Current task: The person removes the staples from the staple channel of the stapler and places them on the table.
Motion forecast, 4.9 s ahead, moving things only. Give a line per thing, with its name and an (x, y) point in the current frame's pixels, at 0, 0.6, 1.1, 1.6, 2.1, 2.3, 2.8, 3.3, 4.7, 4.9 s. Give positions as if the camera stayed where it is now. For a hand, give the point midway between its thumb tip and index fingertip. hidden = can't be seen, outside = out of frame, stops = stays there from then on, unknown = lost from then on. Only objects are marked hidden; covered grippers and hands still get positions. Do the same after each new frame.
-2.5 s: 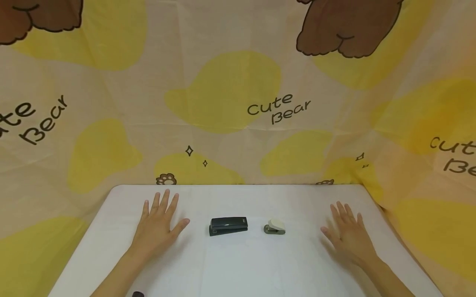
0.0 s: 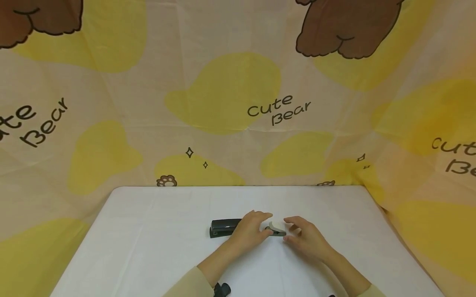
small white and gray stapler: (277, 229) (277, 229) (277, 232) (275, 238) (272, 246) (270, 249) (265, 255) (258, 261) (251, 266) (251, 267)
left hand: (270, 224) (271, 226) (271, 229) (269, 236) (265, 244) (263, 247) (257, 254) (251, 261) (240, 268) (241, 270)
right hand: (282, 230) (280, 230) (280, 234) (279, 241) (275, 249) (273, 252) (268, 258) (261, 264) (252, 269) (249, 269)

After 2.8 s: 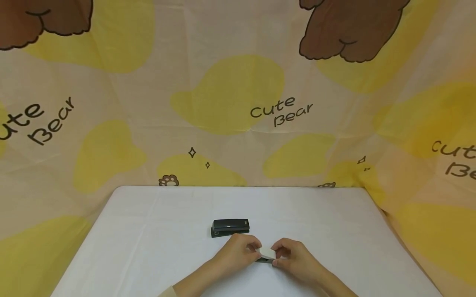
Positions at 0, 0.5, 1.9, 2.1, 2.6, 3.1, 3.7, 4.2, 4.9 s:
small white and gray stapler: (266, 255) (260, 260) (252, 266) (252, 266) (252, 266) (253, 266) (254, 265) (255, 266) (258, 265)
left hand: (259, 254) (252, 261) (241, 268) (242, 269) stops
right hand: (269, 258) (262, 264) (253, 268) (251, 268) (250, 269) (251, 269) (252, 268) (256, 267) (262, 265)

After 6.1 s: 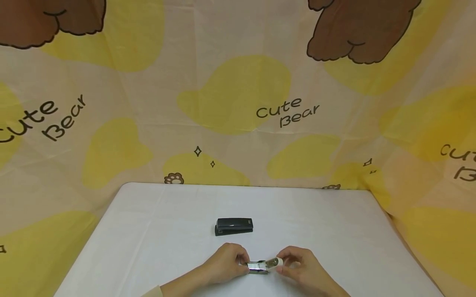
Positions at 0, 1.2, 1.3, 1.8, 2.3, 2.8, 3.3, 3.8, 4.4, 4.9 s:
right hand: (274, 265) (278, 266) (278, 265) (280, 262) (276, 263) (265, 274) (257, 280) (254, 279) stops

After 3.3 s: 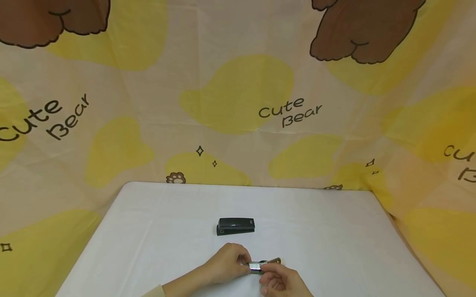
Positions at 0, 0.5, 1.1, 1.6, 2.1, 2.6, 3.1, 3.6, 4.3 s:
right hand: (258, 280) (256, 279) (255, 277) (255, 277) (256, 277) (256, 277) (253, 272) stops

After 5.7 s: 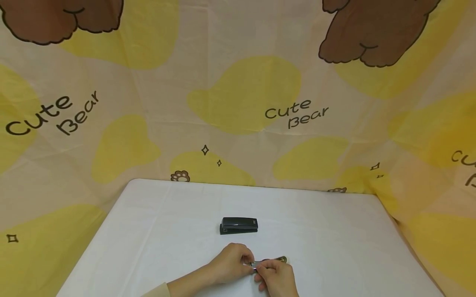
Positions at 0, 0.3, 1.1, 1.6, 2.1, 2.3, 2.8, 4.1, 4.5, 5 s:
silver strip of staples: (257, 264) (257, 264) (267, 263) (291, 241) (309, 224) (313, 220) (313, 228) stops
right hand: (254, 269) (256, 267) (268, 266) (291, 243) (310, 225) (314, 222) (314, 227) (315, 232) (317, 232) (312, 233)

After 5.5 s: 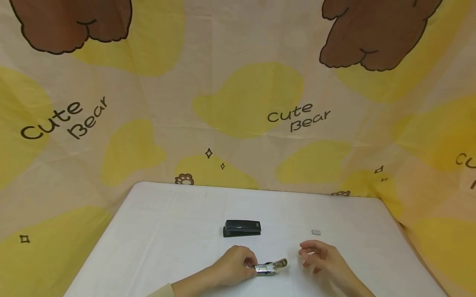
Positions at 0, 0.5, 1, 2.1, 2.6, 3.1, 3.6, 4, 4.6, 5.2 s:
small white and gray stapler: (271, 268) (271, 268) (271, 267) (281, 260) (288, 254) (297, 249) (302, 246) (304, 240) (305, 234) (305, 234)
left hand: (254, 273) (254, 273) (254, 273) (262, 264) (270, 256) (281, 252) (284, 245) (286, 241) (288, 234) (287, 234)
right hand: (299, 252) (288, 264) (282, 268) (289, 261) (296, 252) (307, 248) (312, 244) (313, 238) (315, 231) (316, 231)

